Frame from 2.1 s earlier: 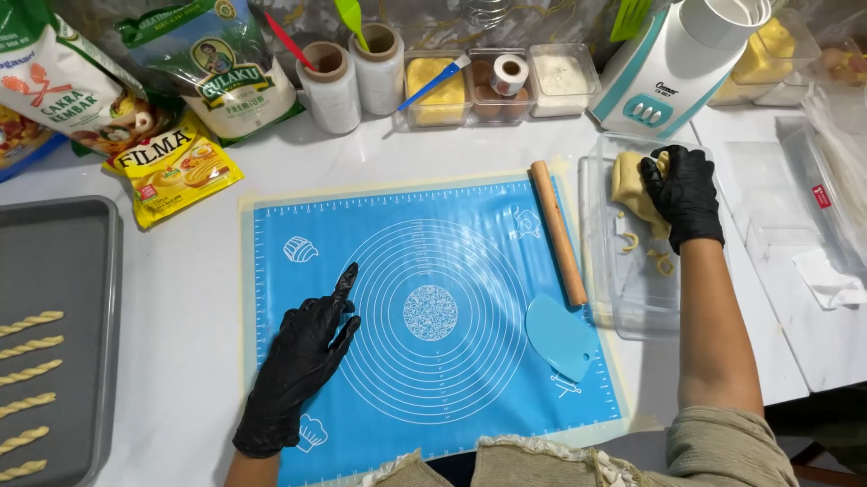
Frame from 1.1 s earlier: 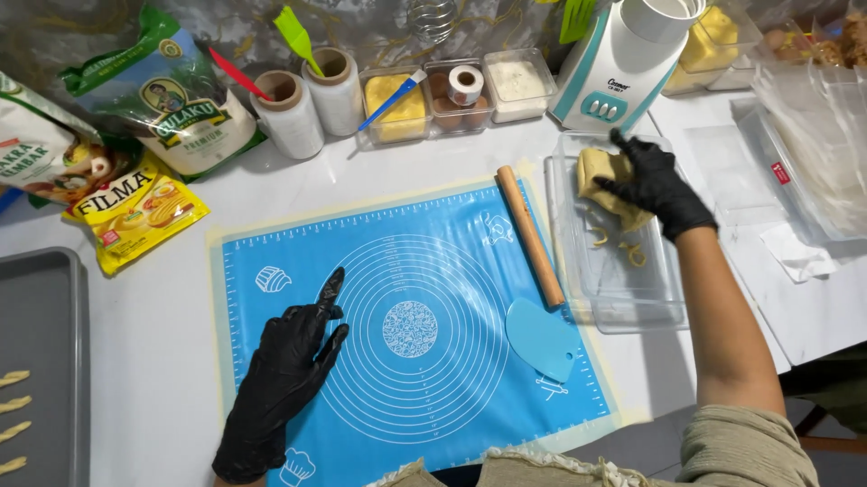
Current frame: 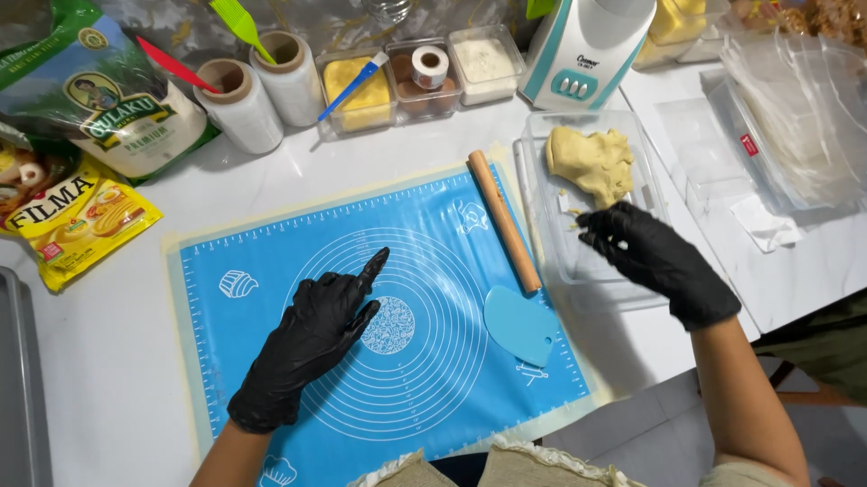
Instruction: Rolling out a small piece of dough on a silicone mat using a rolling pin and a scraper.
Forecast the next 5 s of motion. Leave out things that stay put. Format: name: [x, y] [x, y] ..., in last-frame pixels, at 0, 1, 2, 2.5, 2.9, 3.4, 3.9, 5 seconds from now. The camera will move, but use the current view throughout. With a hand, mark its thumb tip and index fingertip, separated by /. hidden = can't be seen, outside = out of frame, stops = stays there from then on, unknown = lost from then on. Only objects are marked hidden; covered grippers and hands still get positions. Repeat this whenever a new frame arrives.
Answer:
light blue plastic dough scraper: [520, 326] [623, 189] [586, 132] [580, 135] [582, 138] [573, 128] [584, 137] [577, 165]
small piece of dough: hidden hidden hidden hidden hidden hidden [569, 166] [426, 257]
left hand: [380, 312]/[374, 267] [534, 188]/[555, 139] [575, 166]/[566, 146] [571, 174]/[570, 143] [570, 166]/[564, 146] [577, 149]/[562, 148] [567, 175]/[570, 154] [419, 284]/[424, 237]
right hand: [581, 245]/[574, 226] [627, 203]/[640, 189] [595, 125]/[601, 128] [593, 133]/[596, 135] [587, 142]/[595, 132] [584, 158]/[589, 154] [593, 162]/[592, 161] [403, 256]/[396, 207]

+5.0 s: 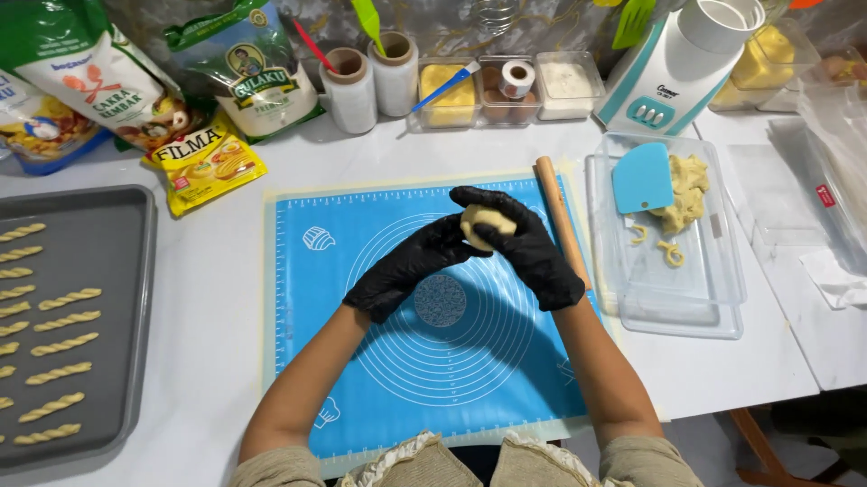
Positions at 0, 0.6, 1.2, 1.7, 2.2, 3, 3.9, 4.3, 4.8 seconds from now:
wooden rolling pin: [561, 225] [561, 225] [561, 225] [561, 225] [561, 225] [561, 225] [501, 228] [420, 285] [420, 278]
small piece of dough: [485, 226] [439, 216] [383, 259] [402, 258] [446, 229] [400, 284] [385, 285] stops
left hand: [471, 257]/[482, 215] [386, 235]/[421, 223] [392, 223]/[426, 224] [417, 238]/[434, 254] [373, 255]/[400, 228] [431, 298]/[421, 229] [391, 238]/[384, 186] [412, 270]/[403, 234] [410, 272]/[401, 228]
right hand: [462, 224]/[463, 181] [483, 174]/[448, 189] [409, 248]/[396, 210] [404, 273]/[410, 210] [456, 212]/[438, 193] [441, 300]/[421, 261] [519, 255]/[501, 206] [440, 298]/[416, 270] [438, 268]/[421, 232]

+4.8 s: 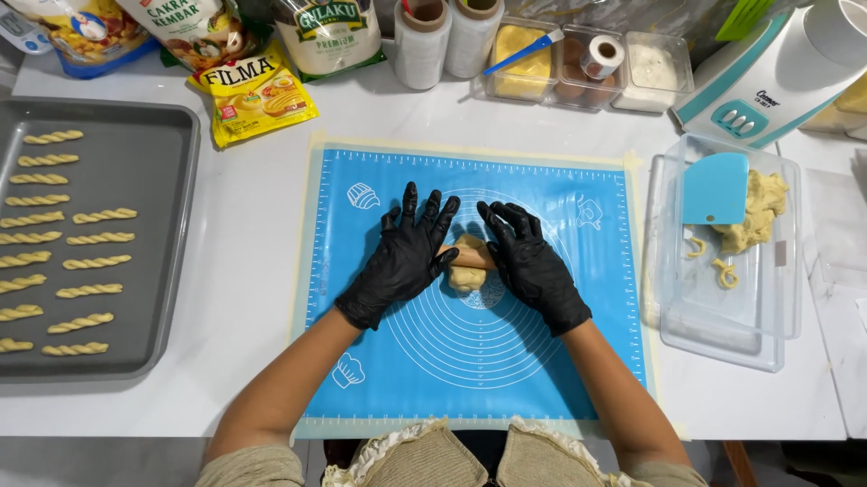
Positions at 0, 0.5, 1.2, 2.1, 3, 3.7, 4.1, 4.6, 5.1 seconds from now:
wooden rolling pin: [469, 257] [470, 221] [474, 241] [480, 269] [457, 276] [475, 309] [477, 331] [467, 340] [467, 317]
left hand: [459, 249]/[460, 201] [447, 175]/[446, 136] [477, 197]/[476, 157] [458, 240]/[447, 194] [458, 226]/[445, 184] [454, 282]/[438, 234] [451, 330]/[450, 282] [430, 354]/[439, 311] [457, 317]/[451, 260]
right hand: [488, 249]/[478, 208] [496, 173]/[495, 134] [501, 254]/[492, 229] [477, 320]/[489, 263] [450, 279]/[467, 205] [448, 352]/[464, 271] [475, 362]/[469, 314] [519, 348]/[495, 318] [489, 327]/[495, 278]

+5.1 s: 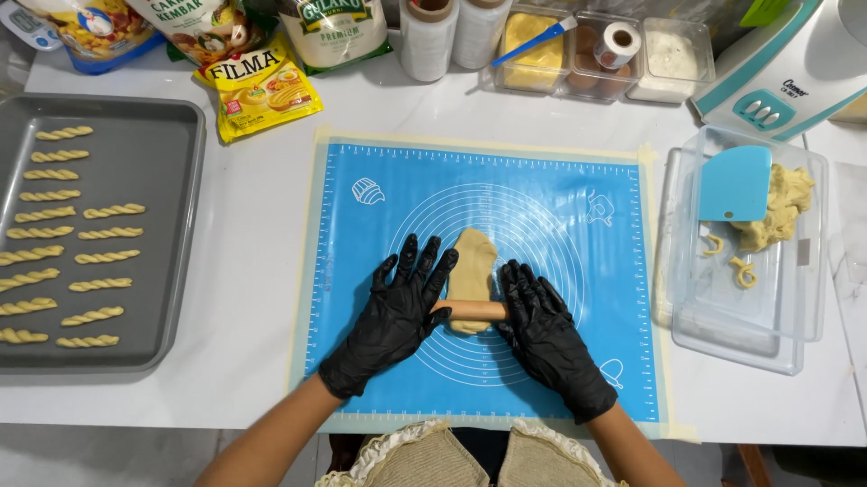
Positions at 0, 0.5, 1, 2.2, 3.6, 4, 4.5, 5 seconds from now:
wooden rolling pin: [471, 311] [472, 280] [475, 289] [474, 279] [474, 214] [471, 230] [476, 196] [470, 186]
left hand: [461, 312]/[455, 254] [449, 230]/[453, 185] [470, 286]/[468, 234] [459, 279]/[462, 225] [462, 156]/[460, 110] [465, 212]/[462, 168] [457, 144]/[460, 97] [429, 199]/[438, 167]
right hand: [495, 321]/[500, 272] [499, 269]/[499, 222] [485, 290]/[494, 235] [485, 290]/[489, 237] [495, 167]/[493, 128] [485, 234]/[486, 188] [502, 148]/[503, 107] [510, 202]/[501, 173]

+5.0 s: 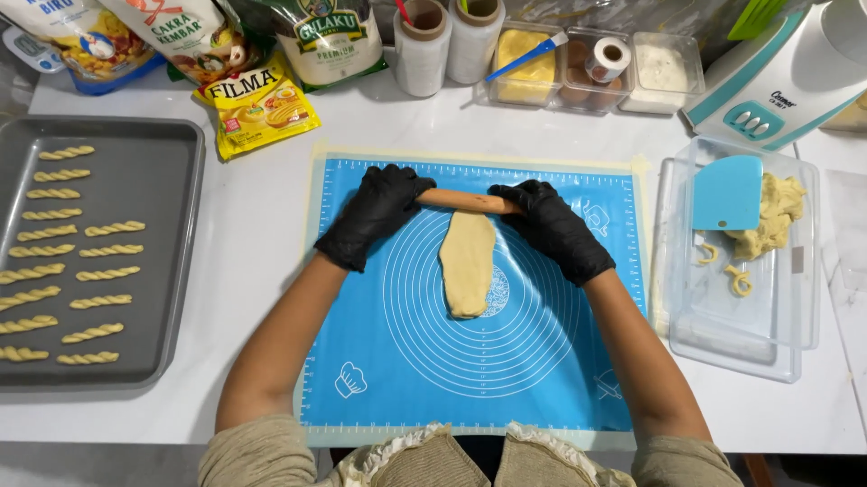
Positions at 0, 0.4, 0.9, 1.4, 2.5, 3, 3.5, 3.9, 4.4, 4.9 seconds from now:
wooden rolling pin: [463, 202] [469, 231] [461, 237] [454, 261] [463, 257] [473, 229] [465, 207] [463, 247] [463, 239] [463, 257]
left hand: [423, 214]/[432, 183] [431, 228]/[433, 210] [463, 188]/[458, 146] [445, 220]/[433, 176] [430, 269]/[431, 238] [458, 221]/[449, 173] [430, 222]/[436, 180] [436, 234]/[431, 197] [458, 195]/[444, 155] [456, 225]/[446, 183]
right hand: [502, 217]/[493, 189] [509, 256]/[503, 224] [472, 235]/[491, 178] [450, 313]/[471, 231] [512, 272]/[501, 237] [491, 237]/[502, 188] [507, 226]/[493, 188] [517, 249]/[496, 222] [472, 191]/[477, 147] [475, 218]/[477, 170]

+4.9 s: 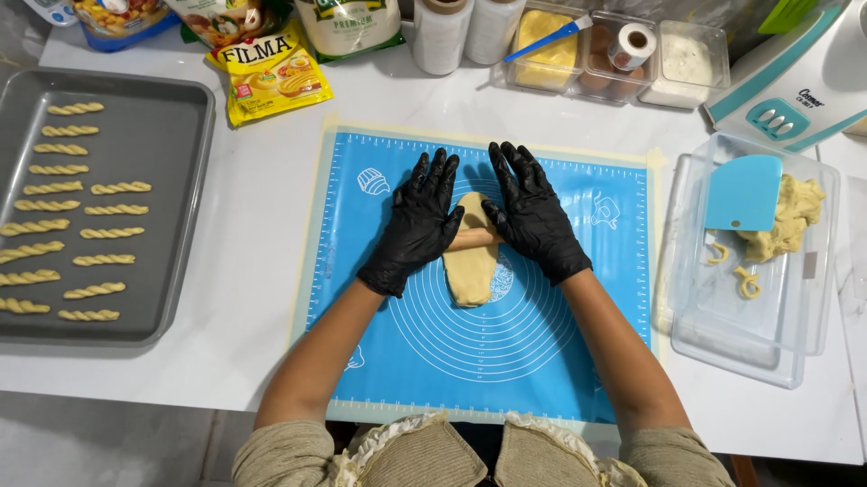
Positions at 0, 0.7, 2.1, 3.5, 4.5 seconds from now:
wooden rolling pin: [470, 239] [479, 268] [463, 281] [464, 340] [471, 295]
left hand: [465, 207]/[458, 163] [479, 254]/[456, 206] [478, 213]/[488, 170] [408, 331]/[415, 280] [475, 354]/[470, 278]
right hand: [485, 201]/[490, 151] [489, 260]/[501, 210] [497, 305]/[491, 265] [470, 363]/[445, 333] [477, 260]/[470, 217]

